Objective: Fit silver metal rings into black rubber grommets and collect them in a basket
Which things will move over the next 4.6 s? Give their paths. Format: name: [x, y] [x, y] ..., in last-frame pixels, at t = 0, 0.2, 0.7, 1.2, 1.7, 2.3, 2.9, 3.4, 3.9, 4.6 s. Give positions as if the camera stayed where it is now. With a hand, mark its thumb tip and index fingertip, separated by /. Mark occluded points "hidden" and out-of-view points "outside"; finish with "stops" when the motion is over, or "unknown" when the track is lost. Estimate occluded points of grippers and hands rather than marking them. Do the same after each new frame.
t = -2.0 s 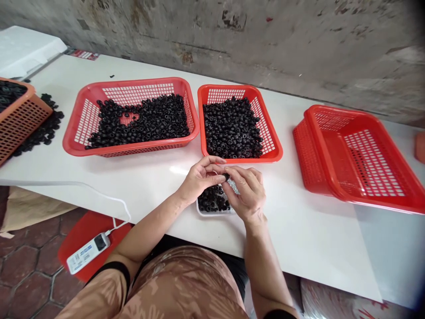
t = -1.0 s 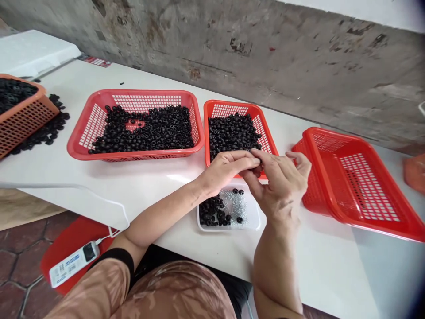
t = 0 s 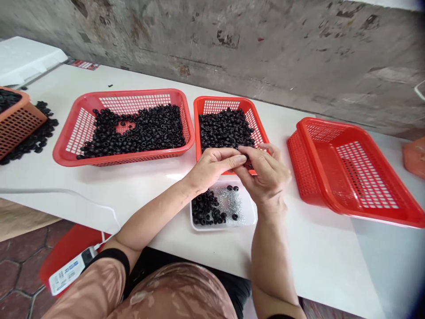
left hand: [255, 157]/[249, 169] [249, 151]/[247, 170] [253, 162]/[249, 163] [249, 153]/[248, 159] [253, 156]/[249, 166] [252, 154]/[250, 162] [252, 154]/[250, 163] [255, 159]/[250, 167] [253, 157]/[250, 163] [251, 155]/[249, 160]
right hand: [238, 159]/[234, 147] [236, 159]/[236, 147] [235, 161]/[236, 147] [248, 161]/[244, 147] [247, 161]/[248, 150] [244, 159]/[245, 150] [237, 159]/[238, 149] [237, 160]/[236, 152] [234, 162]/[236, 150] [235, 160]/[236, 146]

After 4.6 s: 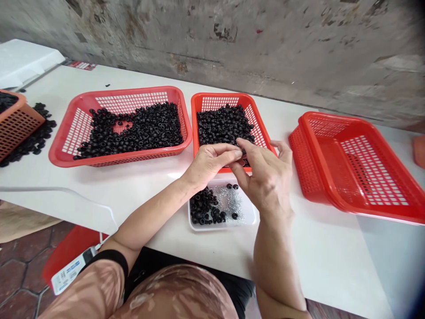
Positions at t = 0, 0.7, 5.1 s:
left hand: [248, 151]/[247, 156] [249, 155]/[244, 164] unknown

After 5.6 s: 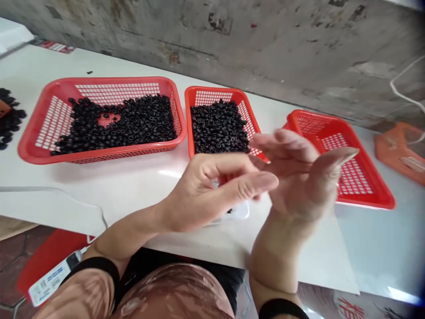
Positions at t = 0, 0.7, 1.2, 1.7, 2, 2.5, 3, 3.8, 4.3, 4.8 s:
black rubber grommet: hidden hidden [227, 180] [226, 179] [226, 179] [213, 186] [214, 193] hidden hidden hidden
small silver metal ring: hidden hidden hidden hidden hidden hidden hidden [208, 206] [217, 206] [221, 207]
left hand: [300, 204]/[273, 208] [299, 253]/[238, 239] [244, 143]/[245, 162] [234, 217]/[230, 216] [211, 217]/[214, 206] [212, 205]/[206, 199] [213, 208]/[212, 204] [204, 211]/[208, 209] [208, 211]/[210, 212] [218, 221]/[218, 224]
right hand: [338, 151]/[275, 142] [251, 160]/[214, 192] [229, 182]/[228, 183] [222, 184]/[227, 185] [213, 187]/[218, 195] [220, 189]/[219, 192] [215, 202]/[212, 202] [211, 209]/[208, 206] [222, 210]/[221, 203] [225, 207]/[233, 193]

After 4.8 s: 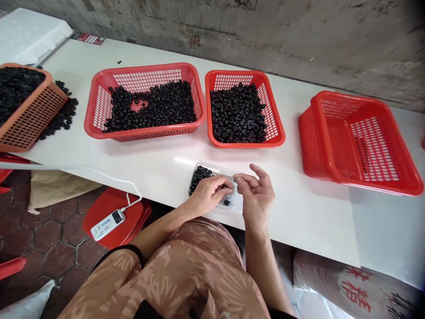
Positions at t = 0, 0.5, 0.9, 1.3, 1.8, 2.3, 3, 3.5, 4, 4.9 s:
black rubber grommet: hidden hidden hidden hidden hidden hidden [221, 182] [223, 187] [208, 176] [224, 180]
small silver metal ring: [234, 178] [229, 183] [227, 184] [231, 184] [229, 187] [232, 184] [224, 183] hidden hidden hidden
left hand: [231, 189]/[231, 191] [225, 183]/[226, 185] [224, 177]/[219, 186] [225, 182]/[223, 186] [227, 185]/[226, 188] [222, 180]/[224, 175] [224, 179]/[224, 176] [223, 184]/[224, 183] [210, 176]/[210, 174] [228, 178]/[225, 180]
right hand: [238, 177]/[246, 168] [231, 184]/[225, 187] [231, 187]/[225, 185] [235, 187]/[230, 183] [234, 190]/[229, 183] [234, 187]/[231, 185] [227, 186]/[224, 183] [223, 185]/[227, 185] [223, 184]/[217, 185] [227, 184]/[221, 178]

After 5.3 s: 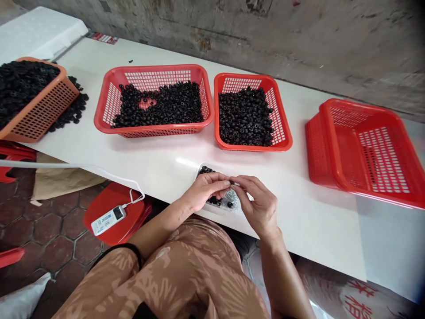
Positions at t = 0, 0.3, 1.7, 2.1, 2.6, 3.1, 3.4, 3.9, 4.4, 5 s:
left hand: [234, 182]/[233, 185] [228, 179]/[231, 176] [236, 182]/[236, 184] [234, 185]/[233, 186] [233, 186]/[231, 181] [232, 187]/[230, 182] [229, 187]/[230, 177] [233, 179]/[226, 168] [237, 175]/[234, 173] [236, 175]/[235, 179]
right hand: [235, 186]/[228, 179] [240, 183]/[234, 178] [229, 188]/[229, 177] [235, 188]/[228, 181] [235, 186]/[228, 179] [235, 187]/[230, 183] [233, 186]/[228, 185] [233, 180]/[227, 176] [233, 177]/[232, 169] [228, 176]/[229, 166]

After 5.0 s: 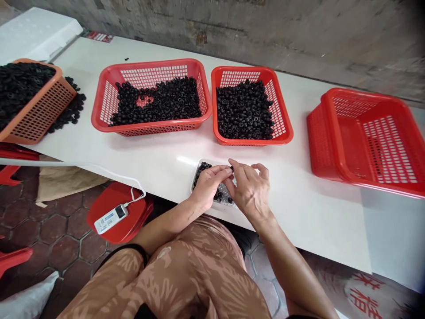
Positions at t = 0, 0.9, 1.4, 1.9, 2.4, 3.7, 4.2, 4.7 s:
black rubber grommet: [232, 169] [233, 176] [235, 177] [235, 178] [237, 182] [233, 182] stops
left hand: [235, 169]/[234, 174] [238, 176]/[237, 181] [240, 174]/[237, 183] [238, 176]/[237, 182] [240, 180]/[241, 185] [238, 183]/[239, 181] [237, 181]/[230, 171] [235, 179]/[231, 171]
right hand: [228, 171]/[228, 161] [232, 178]/[228, 170] [229, 179]/[228, 169] [241, 179]/[230, 175] [243, 183]/[233, 177] [242, 183]/[233, 177] [237, 182]/[231, 179] [236, 179]/[230, 176]

